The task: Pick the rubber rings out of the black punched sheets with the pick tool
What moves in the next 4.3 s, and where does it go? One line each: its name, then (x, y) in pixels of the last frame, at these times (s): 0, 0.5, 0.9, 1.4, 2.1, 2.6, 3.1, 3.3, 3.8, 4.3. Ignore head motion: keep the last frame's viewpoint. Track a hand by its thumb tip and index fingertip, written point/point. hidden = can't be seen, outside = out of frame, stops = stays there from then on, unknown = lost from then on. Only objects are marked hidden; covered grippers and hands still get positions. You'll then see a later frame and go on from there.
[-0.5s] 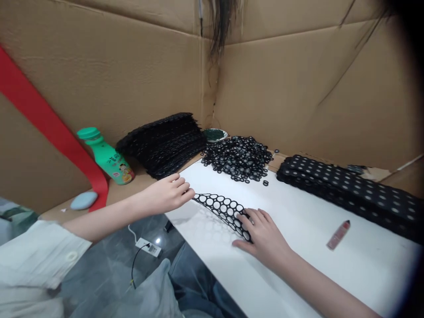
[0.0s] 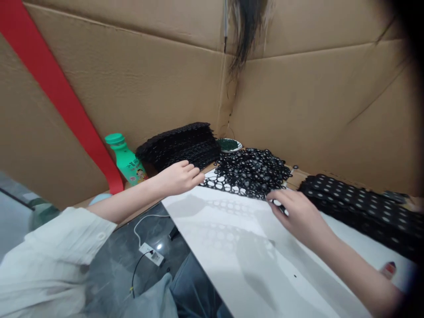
empty black rubber lattice sheet: (237, 188) (189, 112) (175, 127) (180, 127) (170, 126) hidden hidden hidden hidden hidden
black punched sheet filled with rings: (364, 200) (364, 200) (364, 200) (364, 200) (364, 200) (364, 200) (364, 200) (364, 200) (383, 201) (374, 198)
left hand: (199, 179)/(196, 180) (167, 126)/(162, 120) (155, 137)/(156, 131) (163, 144)/(168, 133) (185, 148)/(183, 148) (281, 166)/(277, 168) (346, 183)/(341, 181) (347, 182)/(343, 178) (361, 188)/(354, 186) (370, 210)/outside
right hand: (272, 202)/(267, 201) (218, 116)/(215, 114) (197, 127)/(196, 126) (191, 129)/(193, 125) (216, 141)/(217, 133) (373, 197)/(380, 188) outside (418, 231)/outside (414, 229)/outside (421, 231)/outside

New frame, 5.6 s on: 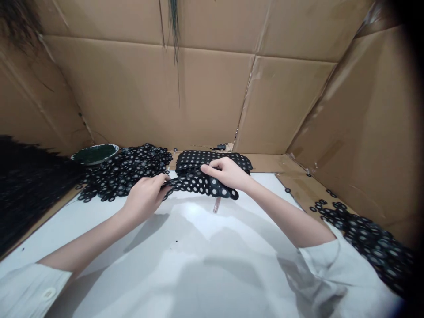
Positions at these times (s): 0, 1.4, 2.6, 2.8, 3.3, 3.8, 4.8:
black punched sheet filled with rings: (199, 183) (200, 224) stops
red and silver pick tool: (217, 205) (247, 191) (210, 229) (210, 230) (209, 231) (215, 245) (211, 241)
left hand: (170, 188)/(169, 179) (187, 247)/(197, 222) unknown
right hand: (202, 167)/(218, 178) (240, 200)/(243, 206) (217, 231)/(224, 235) (217, 229)/(224, 234) (216, 233)/(224, 238) (222, 247)/(229, 254) (217, 243)/(225, 251)

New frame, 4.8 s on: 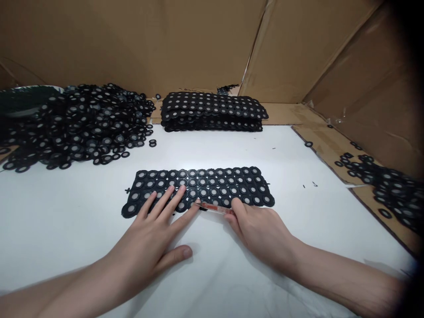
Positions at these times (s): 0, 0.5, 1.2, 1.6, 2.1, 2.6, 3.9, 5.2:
red and silver pick tool: (216, 208) (216, 208) (216, 208) (216, 208) (217, 209) (222, 196) (234, 185) (236, 184)
left hand: (189, 245)/(200, 207) (188, 246)/(200, 207) (187, 246)/(201, 207) (188, 247)/(201, 208) (188, 248)/(201, 209) (188, 252)/(201, 211) (192, 250)/(193, 213) (176, 222)/(169, 197)
right hand: (228, 213)/(237, 219) (228, 214)/(238, 219) (228, 213)/(238, 219) (229, 212)/(238, 218) (229, 211)/(240, 218) (234, 203)/(243, 209) (238, 194)/(246, 198) (243, 194)/(248, 198)

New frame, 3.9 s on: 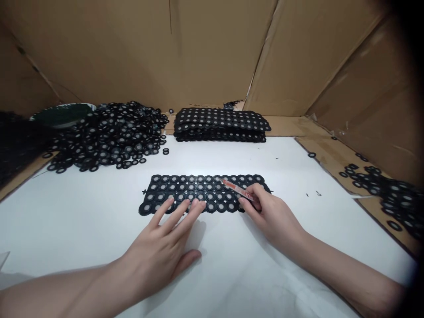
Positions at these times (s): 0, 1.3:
left hand: (199, 248)/(201, 214) (186, 221)/(180, 198)

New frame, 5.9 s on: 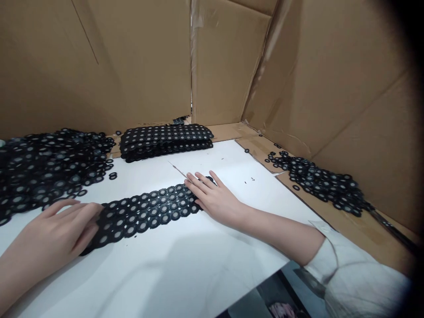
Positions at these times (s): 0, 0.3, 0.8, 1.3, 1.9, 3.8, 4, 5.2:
black punched sheet filled with rings: (152, 209) (152, 210) (160, 211) (165, 212) (165, 211) (155, 195) (159, 196) (165, 197)
red and silver pick tool: (183, 174) (184, 171) (194, 171) (199, 172) (198, 173) (210, 153) stops
right hand: (196, 199)/(185, 183) (197, 198)/(186, 182) (201, 197)/(198, 177) (206, 206)/(202, 179) (208, 208)/(202, 179) (218, 166)/(215, 162) stops

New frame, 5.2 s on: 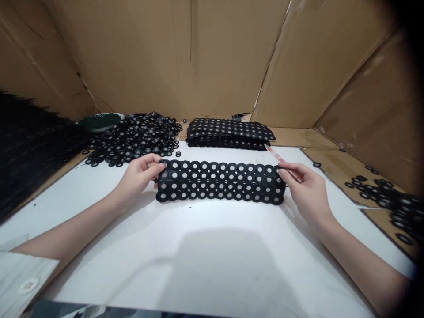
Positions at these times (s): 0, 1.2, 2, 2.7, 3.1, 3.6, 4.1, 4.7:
red and silver pick tool: (275, 155) (274, 155) (275, 155) (274, 157) (269, 164) (208, 169) (199, 183) (195, 182)
left hand: (166, 165)/(165, 167) (166, 166)/(164, 166) (168, 167)/(166, 167) (168, 167)/(167, 168) (171, 169)/(170, 168) (172, 170)/(174, 168) (175, 173)/(176, 171) (174, 177)/(179, 175)
right hand: (281, 169)/(279, 164) (279, 171)/(277, 165) (281, 170)/(278, 165) (279, 171)/(277, 166) (273, 174)/(270, 171) (227, 179)/(220, 179) (211, 190)/(205, 188) (208, 186)/(201, 188)

